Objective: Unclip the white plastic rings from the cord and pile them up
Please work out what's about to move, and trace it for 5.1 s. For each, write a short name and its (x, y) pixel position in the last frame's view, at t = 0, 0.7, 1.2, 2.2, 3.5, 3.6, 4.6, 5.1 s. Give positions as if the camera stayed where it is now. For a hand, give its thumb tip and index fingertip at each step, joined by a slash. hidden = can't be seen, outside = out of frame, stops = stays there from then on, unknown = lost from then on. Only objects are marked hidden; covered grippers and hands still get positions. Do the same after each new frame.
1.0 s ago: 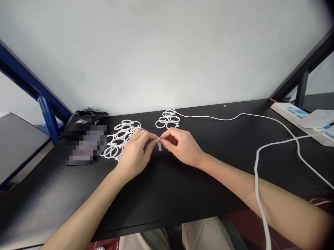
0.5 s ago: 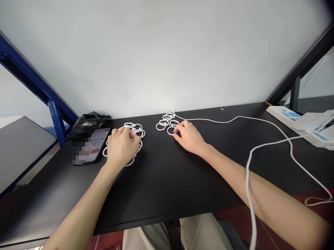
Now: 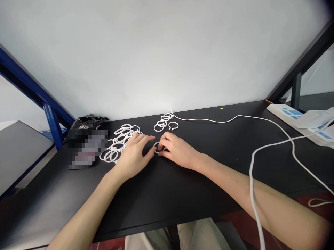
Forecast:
white plastic ring: (158, 147) (154, 147) (155, 147) (158, 151) (145, 139) stops
white plastic ring: (173, 126) (173, 126) (173, 126) (173, 126) (161, 135) (159, 136) (158, 147) (157, 147)
left hand: (154, 147)/(156, 140) (158, 149)/(158, 142) (161, 152)/(157, 143) (151, 146)/(155, 147) (139, 135)/(139, 135) (145, 139)/(145, 136) (153, 144)/(155, 144) (154, 144)/(154, 146)
right hand: (160, 153)/(160, 151) (161, 146)/(152, 143) (158, 146)/(157, 145) (158, 147)/(158, 148) (164, 138)/(163, 139) (162, 140)/(160, 140) (158, 144)/(159, 145) (159, 144)/(160, 146)

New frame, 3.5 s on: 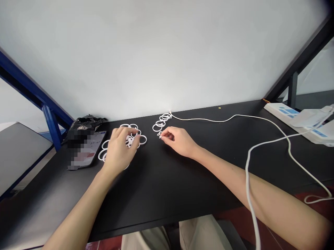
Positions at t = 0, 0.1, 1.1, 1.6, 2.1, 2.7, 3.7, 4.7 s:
white plastic ring: (160, 134) (157, 136) (156, 146) (156, 146) (155, 146) (153, 147) hidden hidden
small bunch of white plastic rings: (162, 122) (162, 122) (162, 122) (162, 122) (162, 122) (162, 122) (163, 125) (170, 133)
left hand: (138, 135)/(138, 134) (144, 139)/(144, 136) (152, 143)/(154, 144) (153, 144)/(153, 145) (153, 144)/(154, 147) (153, 144)/(154, 144) (121, 134)/(120, 134) (151, 144)/(152, 146)
right hand: (163, 138)/(162, 138) (160, 139)/(159, 140) (157, 144)/(158, 145) (158, 144)/(158, 146) (158, 143)/(160, 147) (157, 142)/(157, 146) (163, 128)/(166, 122) (181, 135)/(177, 131)

